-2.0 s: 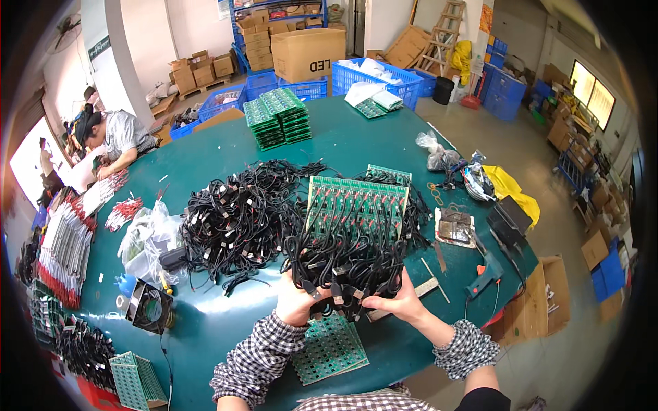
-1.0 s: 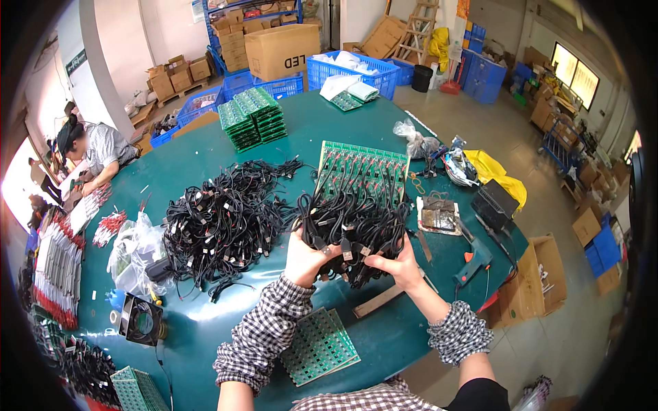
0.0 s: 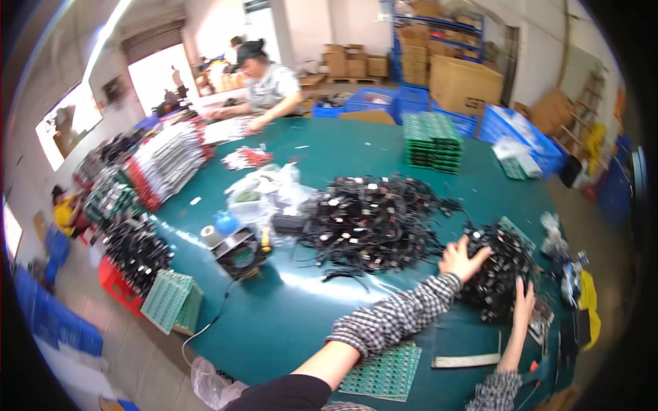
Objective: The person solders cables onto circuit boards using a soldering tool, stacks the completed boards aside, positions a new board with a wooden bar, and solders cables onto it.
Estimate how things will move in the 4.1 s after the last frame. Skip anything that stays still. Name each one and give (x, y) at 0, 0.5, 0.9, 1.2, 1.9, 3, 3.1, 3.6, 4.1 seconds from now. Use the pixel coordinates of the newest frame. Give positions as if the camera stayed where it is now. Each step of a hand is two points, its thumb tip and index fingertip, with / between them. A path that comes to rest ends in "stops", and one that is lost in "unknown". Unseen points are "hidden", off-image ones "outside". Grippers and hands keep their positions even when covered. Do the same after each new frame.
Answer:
stack of circuit boards with black cables attached: (497, 272) (481, 260) stops
pile of loose black USB cables: (372, 224) (372, 224) (372, 224) (372, 224) (361, 213) (364, 221) (363, 222) (351, 222) (347, 227)
left hand: (487, 254)/(461, 241) (469, 250)/(453, 248) (470, 250)/(454, 246) (443, 246)/(438, 232) (426, 229)/(427, 218) (391, 285)/(391, 266) (391, 284)/(390, 268) (408, 256)/(407, 241) (386, 283)/(392, 275)
right hand: (515, 279)/(527, 279) (499, 274)/(509, 275) (503, 271)/(512, 273) (496, 289)/(509, 286) (471, 305)/(498, 298) (471, 300)/(498, 293) (472, 300)/(498, 293) (470, 303)/(497, 294) (476, 299)/(503, 289)

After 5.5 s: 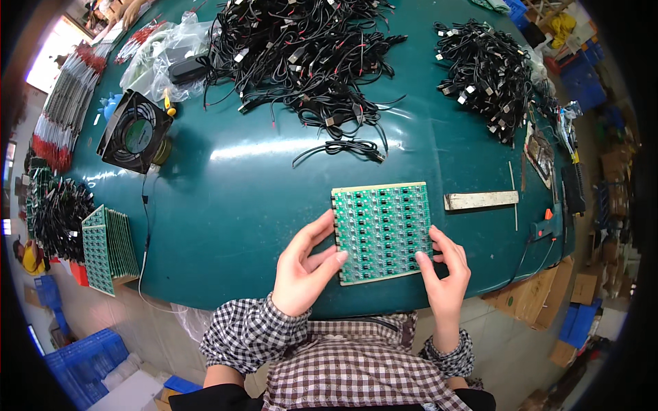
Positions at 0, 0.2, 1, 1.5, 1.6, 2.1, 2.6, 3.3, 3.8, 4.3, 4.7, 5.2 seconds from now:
pale wooden bar: (482, 199) (482, 199) (482, 199) (481, 199) (457, 206) (409, 221) (410, 228) stops
single coiled black USB cable: (347, 149) (347, 149) (347, 149) (347, 149) (347, 149) (347, 149) (347, 149) (341, 150) (276, 188) (314, 247) (378, 278) (386, 277)
teal soldering gun: (550, 222) (550, 222) (550, 222) (550, 222) (550, 222) (550, 222) (550, 222) (551, 228) (594, 257) hidden (451, 270) (470, 259)
left hand: (345, 258)/(331, 214) (350, 269)/(339, 223) (371, 299)/(374, 256) (372, 288)/(375, 260) (371, 289)/(373, 261) (374, 287)/(376, 261) (371, 288)/(374, 259) (307, 153)/(305, 138) (252, 183)/(244, 170) (289, 221)/(280, 206) (376, 306)/(366, 305) (389, 293)/(388, 286)
right hand: (419, 256)/(432, 232) (424, 256)/(436, 233) (481, 221)/(483, 195) (480, 212)/(490, 187) (457, 225)/(470, 200) (408, 232)/(422, 209) (430, 218)/(445, 197) (542, 210)/(537, 237) (591, 251)/(591, 240) unknown

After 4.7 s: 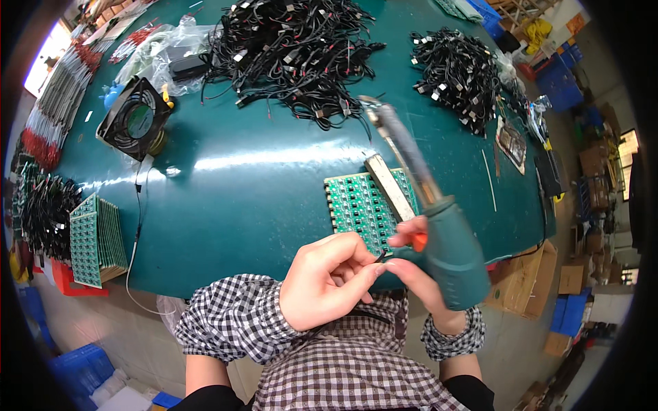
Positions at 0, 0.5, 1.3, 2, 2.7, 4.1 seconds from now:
single coiled black USB cable: (368, 267) (383, 260) (375, 284) (371, 285) (359, 295) (275, 264)
teal soldering gun: (442, 231) (460, 219) (453, 224) (446, 228) (443, 225) (457, 257)
left hand: (377, 271)/(366, 271) (386, 260)/(385, 255) (394, 278)/(392, 271) (387, 279)/(386, 274) (386, 283)/(385, 277) (334, 270)/(334, 264)
right hand: (390, 261)/(412, 217) (406, 251)/(423, 223) (412, 257)/(420, 226) (405, 265)/(416, 231) (417, 255)/(421, 228) (449, 281)/(444, 251)

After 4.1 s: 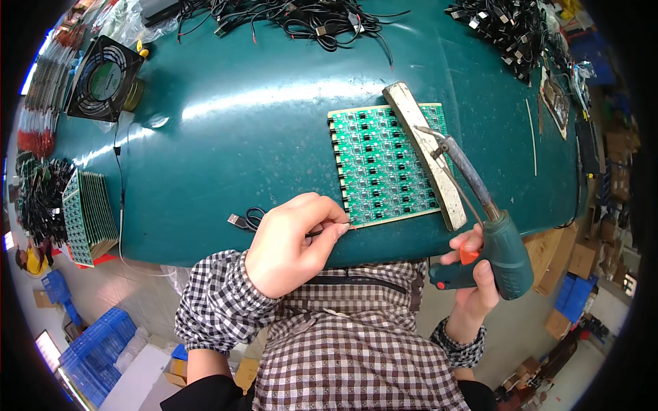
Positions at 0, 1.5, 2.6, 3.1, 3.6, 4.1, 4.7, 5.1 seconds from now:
teal soldering gun: (499, 236) (477, 279) (470, 286) (469, 286) (465, 287) (463, 290) stops
left hand: (339, 231)/(339, 223) (354, 219)/(347, 216) stops
right hand: (482, 263)/(479, 219) (466, 303)/(460, 270) (448, 312)/(457, 277) (447, 313)/(454, 279) (443, 315)/(455, 277) (437, 318)/(451, 280) (432, 319)/(448, 280) (428, 320)/(446, 280)

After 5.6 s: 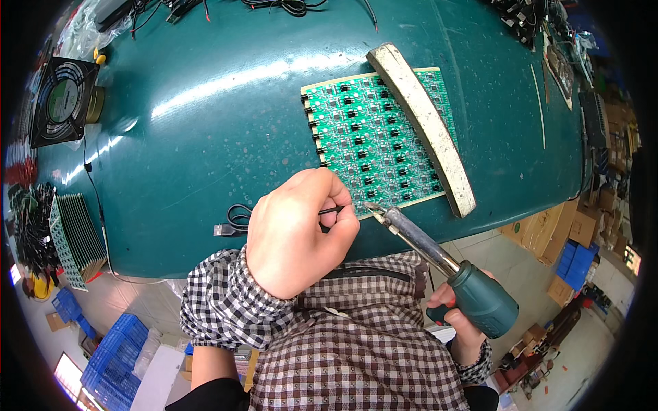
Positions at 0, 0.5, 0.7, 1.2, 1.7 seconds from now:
teal soldering gun: (470, 284) (468, 282) (467, 282) (472, 283) (484, 277)
right hand: (438, 317)/(455, 269) (437, 317)/(455, 268) (436, 316)/(454, 268) (442, 315)/(458, 268) (460, 308)/(459, 272)

